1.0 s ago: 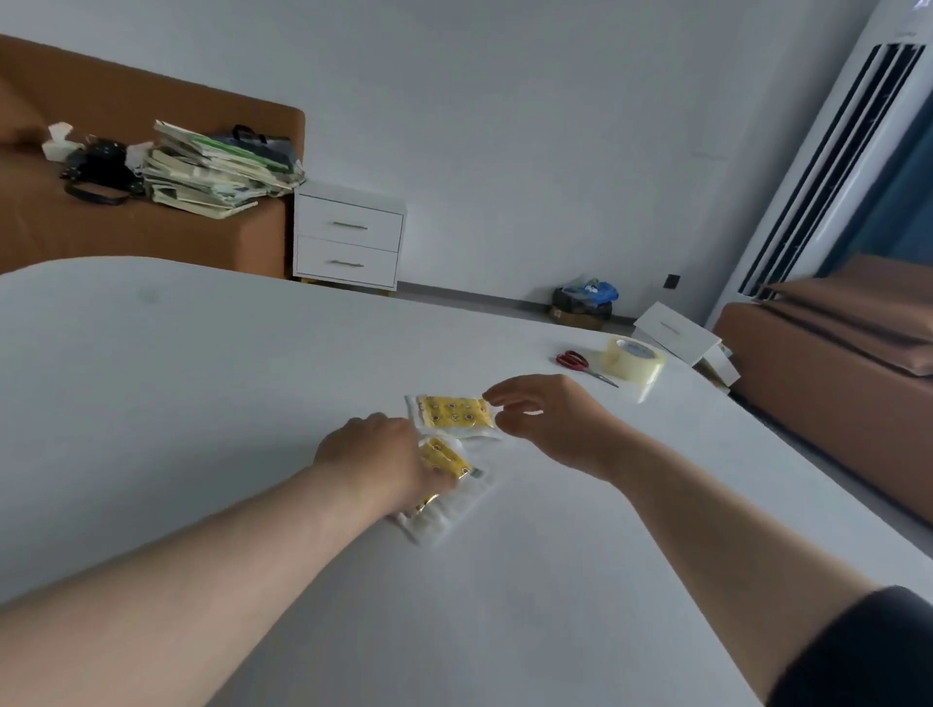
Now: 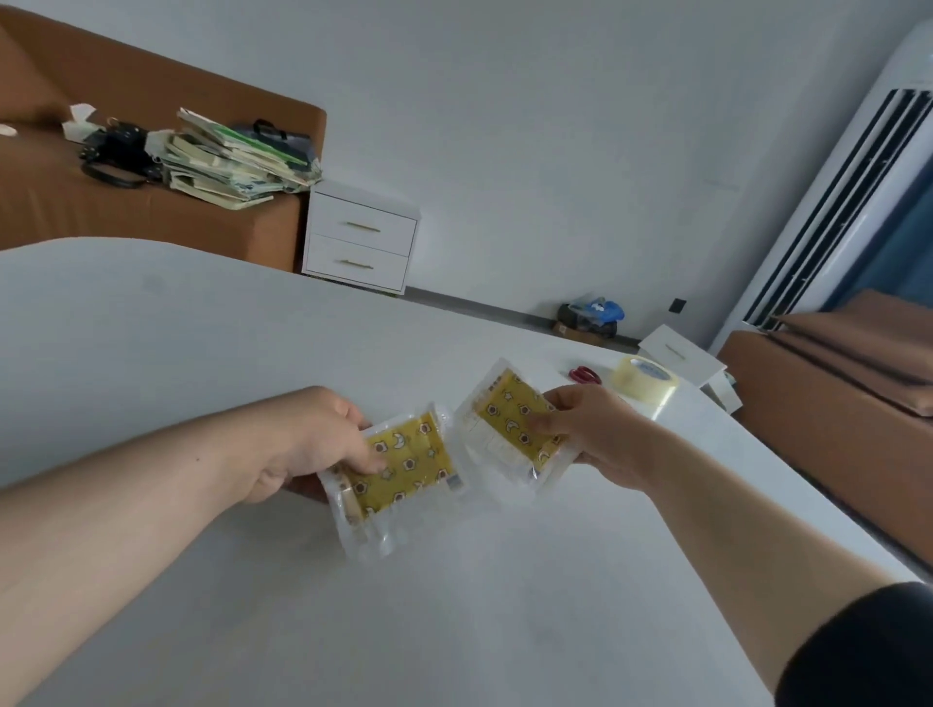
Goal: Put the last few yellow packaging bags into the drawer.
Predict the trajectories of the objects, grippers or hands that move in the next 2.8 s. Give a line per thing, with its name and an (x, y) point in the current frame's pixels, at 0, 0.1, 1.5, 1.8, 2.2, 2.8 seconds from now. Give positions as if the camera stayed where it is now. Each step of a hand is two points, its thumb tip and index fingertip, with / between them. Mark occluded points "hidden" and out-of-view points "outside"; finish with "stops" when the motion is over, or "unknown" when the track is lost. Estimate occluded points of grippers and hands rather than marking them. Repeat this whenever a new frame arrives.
yellow packaging bag: (397, 474) (404, 480) outside outside outside outside
yellow packaging bag: (515, 427) (538, 432) outside outside outside outside
left hand: (381, 473)/(383, 462) (381, 483)/(382, 463) outside outside outside outside
right hand: (525, 428)/(523, 416) (557, 442)/(547, 425) outside outside outside outside

